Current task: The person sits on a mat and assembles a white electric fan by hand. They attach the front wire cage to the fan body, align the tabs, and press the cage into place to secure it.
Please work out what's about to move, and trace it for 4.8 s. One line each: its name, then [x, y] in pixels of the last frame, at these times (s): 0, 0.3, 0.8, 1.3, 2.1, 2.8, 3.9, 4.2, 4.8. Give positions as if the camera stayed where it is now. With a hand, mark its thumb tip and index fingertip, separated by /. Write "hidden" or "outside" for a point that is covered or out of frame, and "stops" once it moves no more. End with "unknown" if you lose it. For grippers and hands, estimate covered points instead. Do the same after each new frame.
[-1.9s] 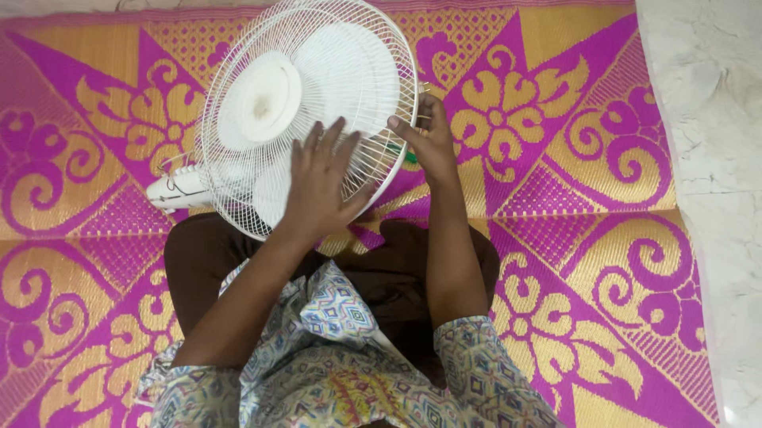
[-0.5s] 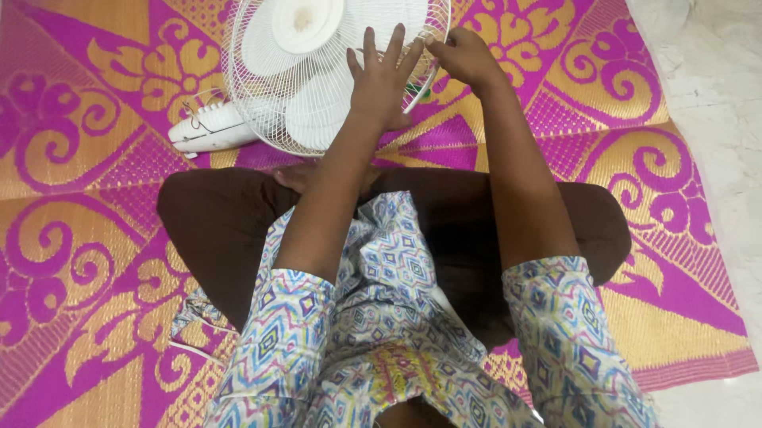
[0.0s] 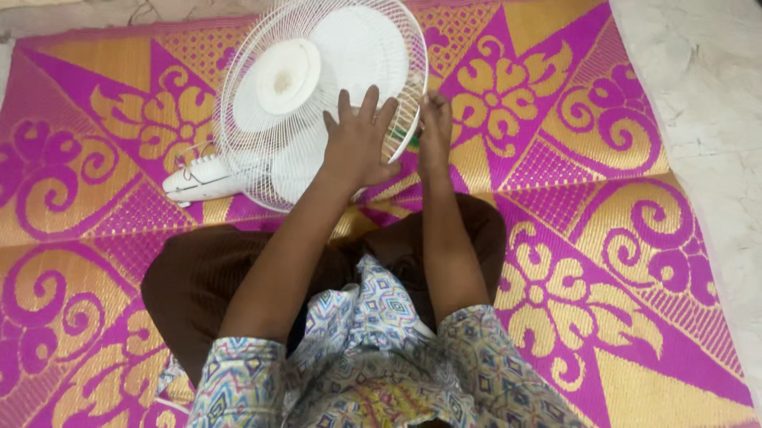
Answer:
white electric fan with wire cage: [316, 107] [314, 92] [315, 68] [322, 78] [321, 85] [325, 76] [323, 81] [325, 96] [328, 102]
left hand: [396, 169]/[391, 99] [401, 107]/[379, 94] [412, 83]/[421, 53] [410, 88]/[423, 63] [415, 84]/[424, 63] [436, 97]/[419, 92] [444, 50]/[442, 32] [443, 68]/[444, 61] [280, 71]/[256, 48]
right hand: [427, 104]/[427, 97] [438, 96]/[424, 94] [411, 106]/[422, 76] [416, 123]/[424, 80] [387, 125]/[421, 104] [368, 139]/[406, 110] [426, 120]/[424, 124] [452, 105]/[445, 120] [397, 118]/[434, 114]

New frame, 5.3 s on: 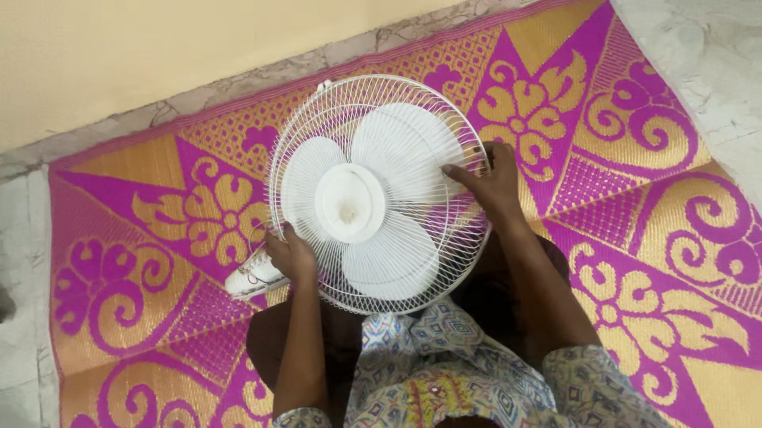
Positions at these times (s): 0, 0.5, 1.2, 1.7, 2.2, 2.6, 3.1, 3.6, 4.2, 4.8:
white electric fan with wire cage: [375, 196] [352, 173] [354, 175] [355, 173] [358, 188] [354, 188] [377, 190] [383, 182] [392, 183] [392, 174]
left hand: [286, 224]/[267, 228] [308, 251]/[282, 265] [300, 249]/[265, 253] [275, 239]/[265, 234] [339, 282]/[351, 267] [359, 268]/[368, 260] [299, 138]/[292, 126] [327, 95]/[323, 101] [362, 78]/[363, 89] [356, 75]/[359, 79]
right hand: [444, 167]/[472, 151] [422, 134]/[444, 106] [440, 146]/[464, 121] [445, 134]/[453, 116] [372, 109]/[383, 71] [383, 113]/[389, 82] [348, 140]/[362, 95] [351, 142]/[364, 97] [347, 149]/[369, 96] [347, 140]/[378, 79]

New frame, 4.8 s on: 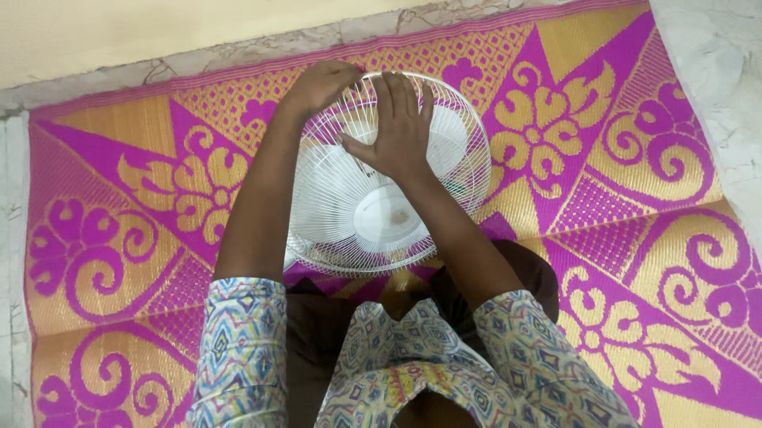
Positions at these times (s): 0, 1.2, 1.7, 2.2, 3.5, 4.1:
white electric fan with wire cage: [383, 176] [360, 179] [359, 181] [358, 180] [357, 181] [367, 184]
left hand: [359, 72]/[364, 77] [272, 141]/[274, 132] [337, 147]/[283, 128] [335, 146]/[282, 127] [329, 149]/[278, 132] [349, 74]/[340, 80]
right hand: [341, 135]/[378, 78] [348, 118]/[381, 71] [349, 118]/[376, 76] [299, 91]/[320, 87] [365, 54]/[377, 67] [358, 60]/[370, 69]

